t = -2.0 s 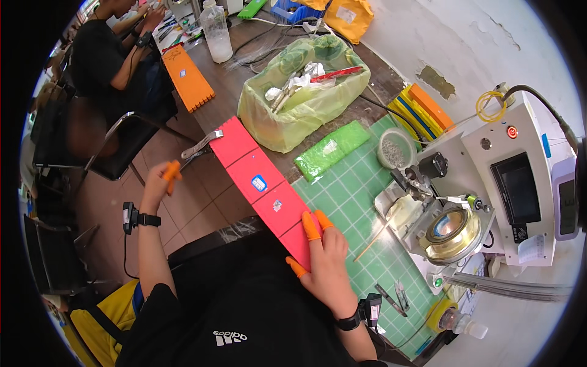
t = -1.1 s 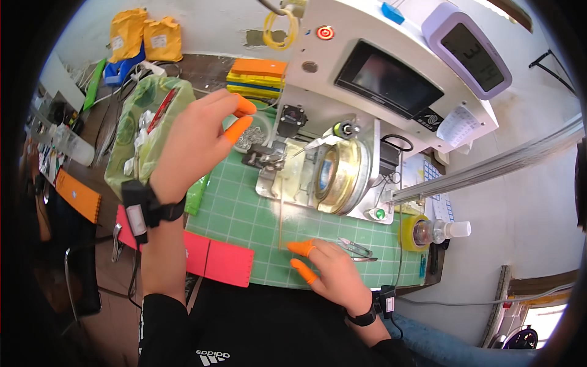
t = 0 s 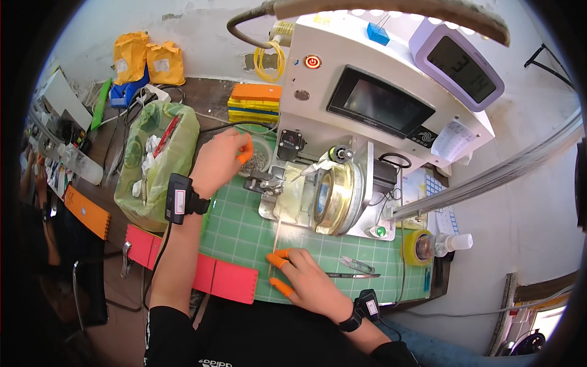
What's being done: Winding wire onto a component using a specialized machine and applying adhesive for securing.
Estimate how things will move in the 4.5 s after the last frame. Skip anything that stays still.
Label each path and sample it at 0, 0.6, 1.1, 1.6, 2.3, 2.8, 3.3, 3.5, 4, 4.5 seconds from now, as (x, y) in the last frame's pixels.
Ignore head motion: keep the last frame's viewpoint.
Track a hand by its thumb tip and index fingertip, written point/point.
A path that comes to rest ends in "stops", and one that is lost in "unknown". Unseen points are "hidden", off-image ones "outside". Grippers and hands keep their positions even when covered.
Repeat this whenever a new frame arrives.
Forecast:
small metal hook component: hidden hidden hidden hidden hidden (278, 263) (272, 262) (270, 231) (284, 188) (283, 183)
left hand: (245, 157)/(244, 150) (236, 158)/(245, 151) (238, 152)/(248, 145) (245, 149)/(248, 140) (242, 152)/(242, 136) (267, 270)/(258, 248) (266, 264)/(260, 253) (241, 207)/(239, 200) (272, 186)/(274, 177) (270, 187)/(275, 176)
right hand: (276, 282)/(273, 258) (269, 282)/(267, 259) (265, 284)/(265, 257) (276, 289)/(272, 263) (284, 281)/(280, 261) (274, 266)/(282, 259) (272, 266)/(280, 255) (269, 242)/(274, 225) (287, 197)/(288, 185) (279, 190)/(287, 185)

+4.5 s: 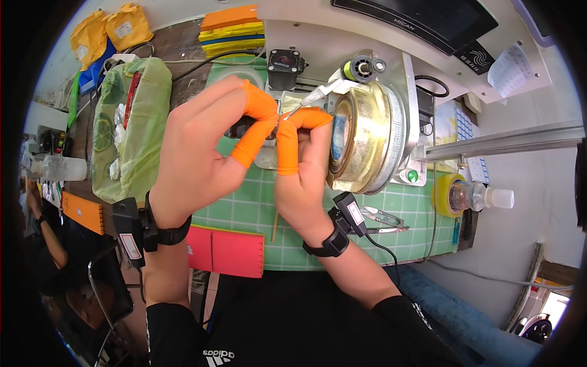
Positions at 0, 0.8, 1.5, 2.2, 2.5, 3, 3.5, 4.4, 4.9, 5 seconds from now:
left hand: (258, 128)/(261, 112) (255, 155)/(265, 134) (270, 141)/(269, 132) (265, 132)/(263, 126) (207, 147)/(210, 128) (240, 187)/(247, 146) (271, 233)/(297, 196) (288, 239)/(302, 203) (276, 241)/(287, 207) (279, 239)/(290, 206)
right hand: (274, 130)/(283, 122) (274, 130)/(285, 124) (308, 126)/(288, 113) (302, 140)/(283, 131) (251, 195)/(259, 189) (224, 252)/(243, 242) (535, 172)/(542, 176) (564, 160)/(565, 165) (551, 154)/(551, 159) (556, 153)/(556, 158)

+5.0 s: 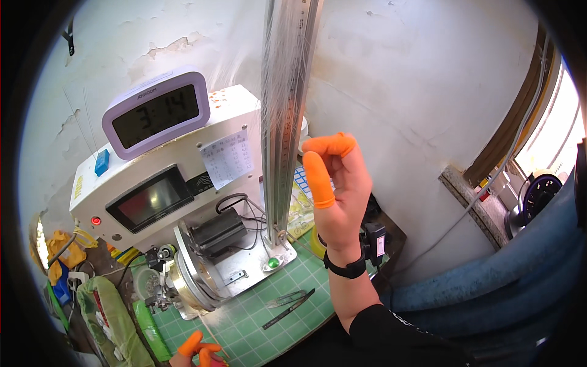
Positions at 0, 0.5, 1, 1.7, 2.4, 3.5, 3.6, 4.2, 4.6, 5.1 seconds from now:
thin clear line strand: (302, 150) (300, 148) (289, 206) (290, 224) (219, 354) (217, 341) (212, 338) (187, 311) (173, 295) (176, 289)
left hand: (205, 350)/(197, 332) (205, 352)/(197, 332) (202, 352)/(195, 332) (203, 356)/(197, 338) outside/(201, 353) (195, 363)/(181, 352) (184, 363)/(171, 352) (185, 294)/(174, 282) (150, 316)/(145, 307) (147, 316)/(141, 305)
right hand: (301, 157)/(311, 155) (298, 154)/(308, 152) (290, 209)/(297, 208) (290, 234)/(294, 231) outside (266, 330)/(262, 317) (267, 319)/(265, 308) (211, 272)/(206, 261) (229, 262)/(232, 253) (239, 254)/(238, 247)

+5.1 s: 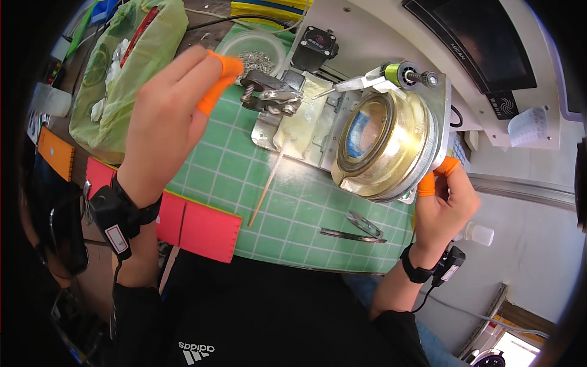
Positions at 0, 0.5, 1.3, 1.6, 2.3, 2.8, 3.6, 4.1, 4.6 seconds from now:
thin clear line strand: (316, 106) (429, 172) (433, 177) (441, 202) hidden hidden hidden hidden hidden
left hand: (212, 92)/(225, 71) (217, 91)/(225, 72) (195, 86)/(204, 64) (179, 96)/(188, 80) (285, 56)/(306, 78) (378, 17)/(386, 36) (252, 132)/(260, 118) (221, 230)/(231, 196) (313, 87)/(320, 73)
right hand: (417, 162)/(429, 159) (447, 188)/(457, 187) (428, 199)/(436, 195) (487, 253)/(488, 236) (279, 140)/(307, 111) (284, 126)/(298, 106) (286, 119)/(285, 103) (304, 107)/(301, 102) (317, 96)/(315, 86)

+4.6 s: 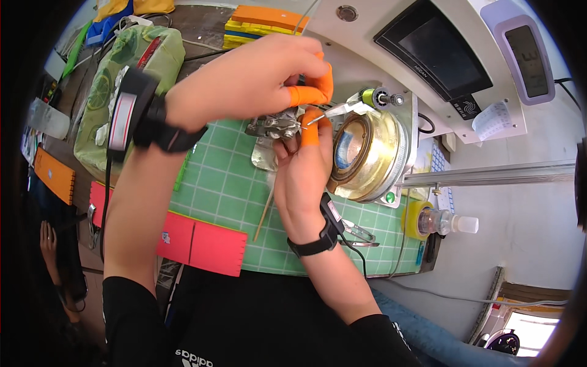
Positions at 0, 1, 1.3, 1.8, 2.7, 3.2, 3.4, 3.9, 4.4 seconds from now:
wooden glue applicator stick: (266, 209) (292, 165) (307, 181) (323, 193) (275, 206) stops
left hand: (311, 112)/(316, 100) (264, 231)/(268, 225) (266, 227)/(271, 219) (264, 221)/(269, 213) (257, 201)/(251, 192) (258, 114)/(258, 106) (241, 105)/(246, 95) (216, 93)/(222, 88) (211, 79)/(220, 67)
right hand: (312, 119)/(309, 110) (287, 198)/(292, 177) (301, 214)/(308, 186) (322, 245)/(323, 219) (423, 223)/(423, 200) (418, 225)/(404, 218) (412, 227)/(397, 222) (408, 230)/(396, 225) (463, 344)/(457, 339)

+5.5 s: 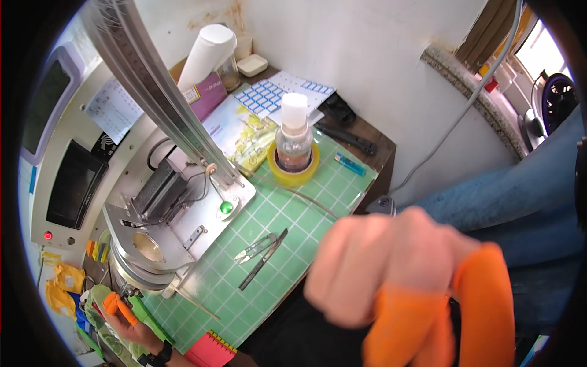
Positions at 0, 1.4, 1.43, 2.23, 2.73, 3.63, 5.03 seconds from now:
left hand: (118, 303)/(115, 296) (120, 295)/(120, 294) (120, 295)/(121, 296) (122, 303)/(121, 301) (125, 295)/(122, 293) (128, 293)/(124, 291) (133, 289)/(121, 285)
right hand: (457, 357)/(397, 344) (472, 116)/(457, 91) (474, 116)/(459, 91) (468, 111)/(456, 89) (470, 104)/(457, 79) (472, 94)/(465, 102) (279, 238)/(263, 228)

